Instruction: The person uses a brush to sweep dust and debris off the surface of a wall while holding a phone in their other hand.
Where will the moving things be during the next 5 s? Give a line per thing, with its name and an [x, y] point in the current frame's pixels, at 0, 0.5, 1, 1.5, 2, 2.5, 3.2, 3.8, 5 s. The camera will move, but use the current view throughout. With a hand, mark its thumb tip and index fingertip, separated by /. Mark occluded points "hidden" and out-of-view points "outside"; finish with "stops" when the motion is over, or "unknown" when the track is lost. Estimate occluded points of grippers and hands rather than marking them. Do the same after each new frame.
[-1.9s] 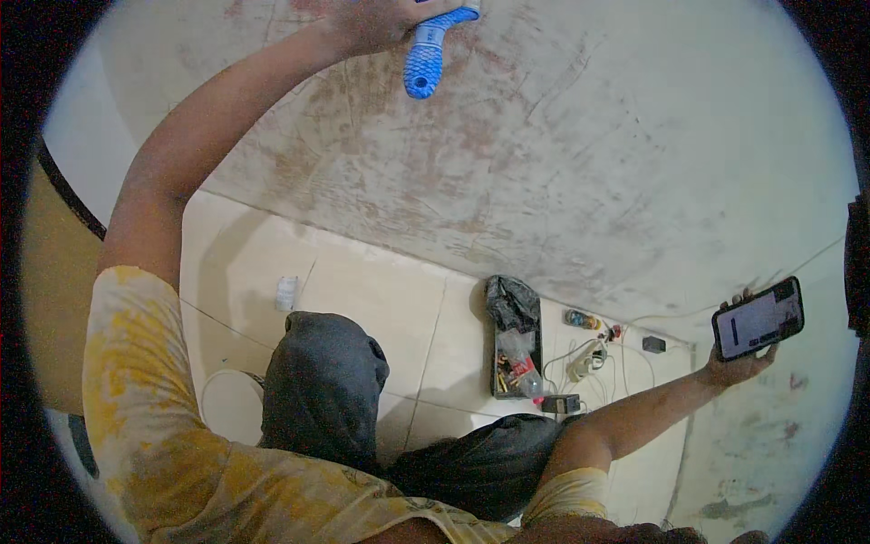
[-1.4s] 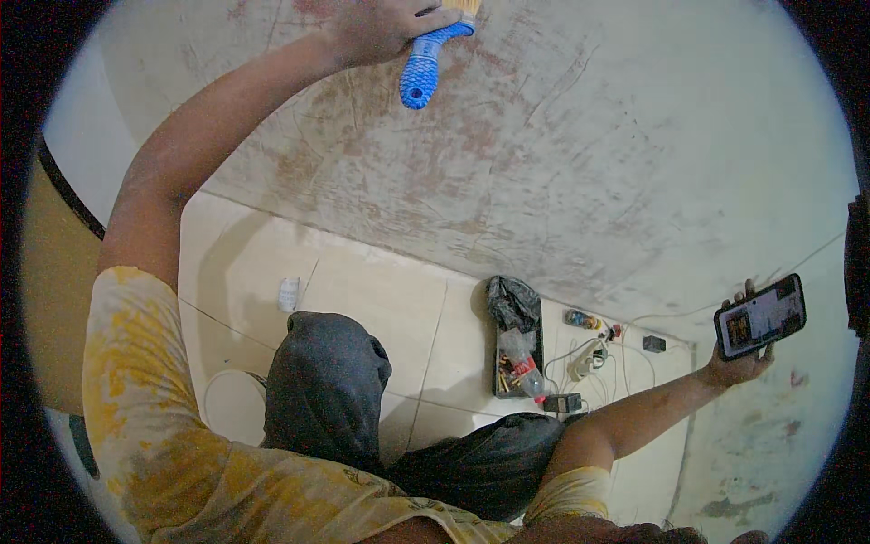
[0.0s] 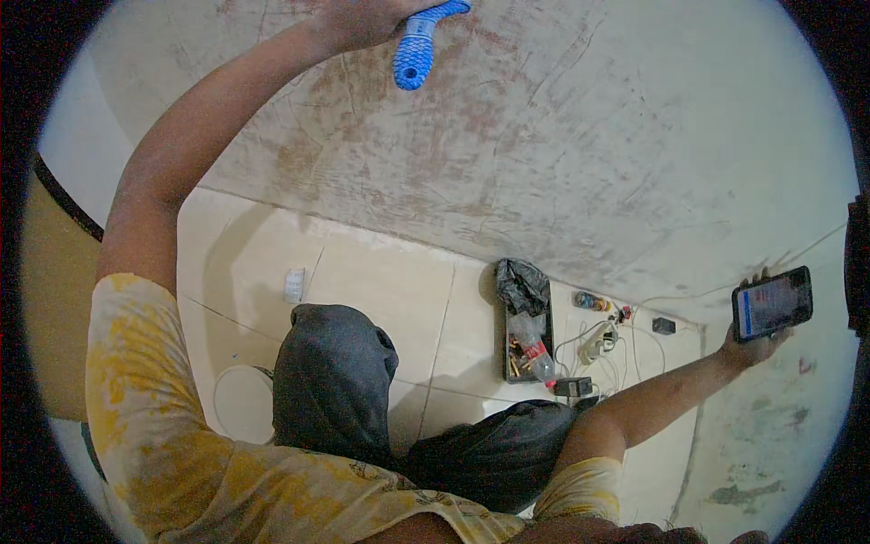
blue-handled paint brush: [421, 27] [423, 24] [424, 21] [422, 17] [419, 14] outside [437, 0] [451, 7] [415, 135]
black smartphone: [772, 305] [746, 306] [748, 303] [750, 304] [740, 298] [756, 309] stops
left hand: [423, 16]/outside [424, 15]/outside [426, 13]/outside outside [418, 6]/outside outside outside outside [408, 111]/[431, 106]
right hand: [793, 317]/[783, 284] [764, 315]/[765, 295] [771, 319]/[771, 295] [772, 315]/[768, 298] [739, 304]/[748, 300] [762, 304]/[767, 301] [770, 299]/[770, 300] [770, 298]/[773, 300] [762, 296]/[771, 303]

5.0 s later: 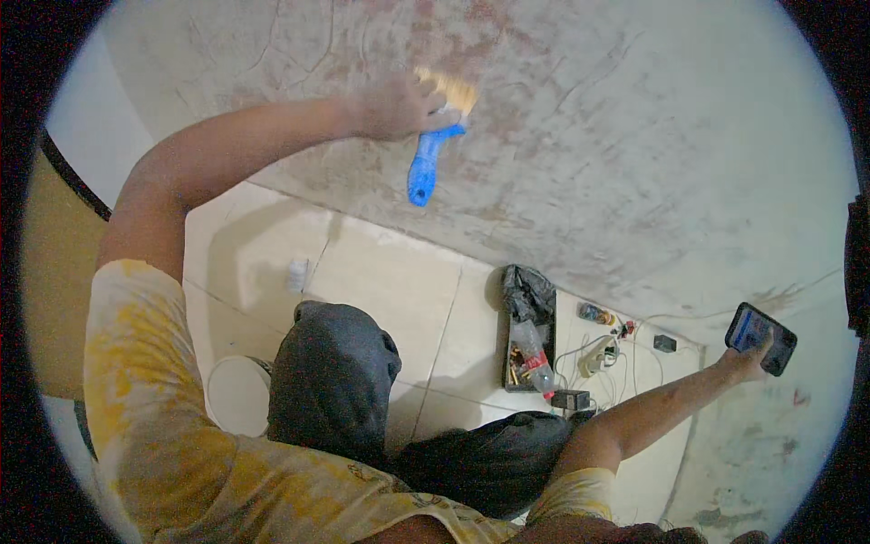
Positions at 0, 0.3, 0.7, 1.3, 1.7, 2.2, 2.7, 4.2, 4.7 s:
blue-handled paint brush: [434, 136] [467, 15] [453, 129] [517, 33] [560, 137] [558, 114] [261, 47] [512, 60] [454, 34]
black smartphone: [761, 339] [753, 332] [771, 337] [783, 323] [786, 320] [785, 316] [777, 304] [779, 302] [752, 311]
left hand: [428, 110]/[453, 107] outside [448, 103]/[473, 100] [508, 16]/outside [532, 149]/[534, 141] [571, 139]/[574, 114] [277, 28]/[259, 31] [529, 70]/[508, 69] [457, 24]/[445, 4]
right hand: [767, 328]/[775, 336] [767, 342]/[764, 325] [774, 357]/[782, 323] [778, 330]/[784, 317] [781, 325]/[789, 316] [763, 307]/[780, 306] [761, 305]/[774, 301] [787, 330]/[781, 299] [769, 323]/[764, 292]

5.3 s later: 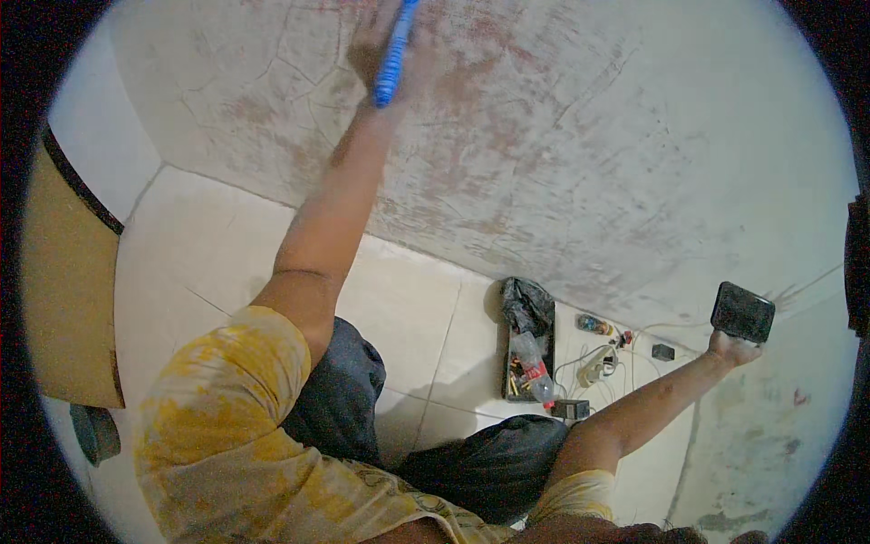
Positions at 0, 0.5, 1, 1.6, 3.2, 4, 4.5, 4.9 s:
blue-handled paint brush: [398, 41] [477, 68] [432, 45] [387, 27] [452, 28] [533, 102] [466, 63] [558, 144]
black smartphone: [744, 313] [765, 306] [769, 299] [774, 300] [782, 309] [774, 296] [769, 304] [773, 303]
left hand: [422, 25]/outside [467, 59]/[475, 28] [424, 37]/[421, 7] [412, 29]/outside [468, 47]/[456, 40] [538, 107]/[550, 75] [463, 46]/[462, 18] [547, 135]/[559, 112]
right hand: [764, 329]/[761, 304] [763, 324]/[770, 290] [770, 318]/[764, 281] [773, 317]/[768, 283] [779, 322]/[779, 282] [776, 313]/[772, 280] [780, 319]/[769, 284] [786, 316]/[770, 280]

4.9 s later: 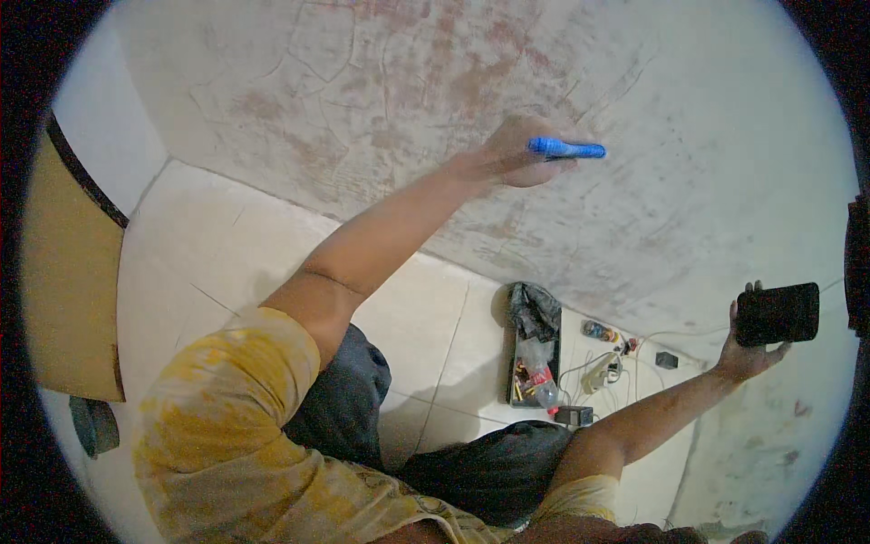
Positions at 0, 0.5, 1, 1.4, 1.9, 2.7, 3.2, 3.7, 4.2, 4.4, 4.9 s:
blue-handled paint brush: [571, 150] [458, 33] [576, 164] [457, 26] [582, 164] [573, 199] [537, 76] [555, 158] [548, 92] [552, 95] [532, 64]
left hand: [560, 140]/[573, 117] [494, 41]/[481, 13] [568, 159]/[575, 135] [497, 34]/[498, 7] [566, 159]/[592, 143] [558, 185]/[570, 178] [531, 62]/[556, 42] [525, 131]/[531, 133] [548, 81]/[562, 62] [548, 83]/[561, 68] [543, 62]/[542, 25]

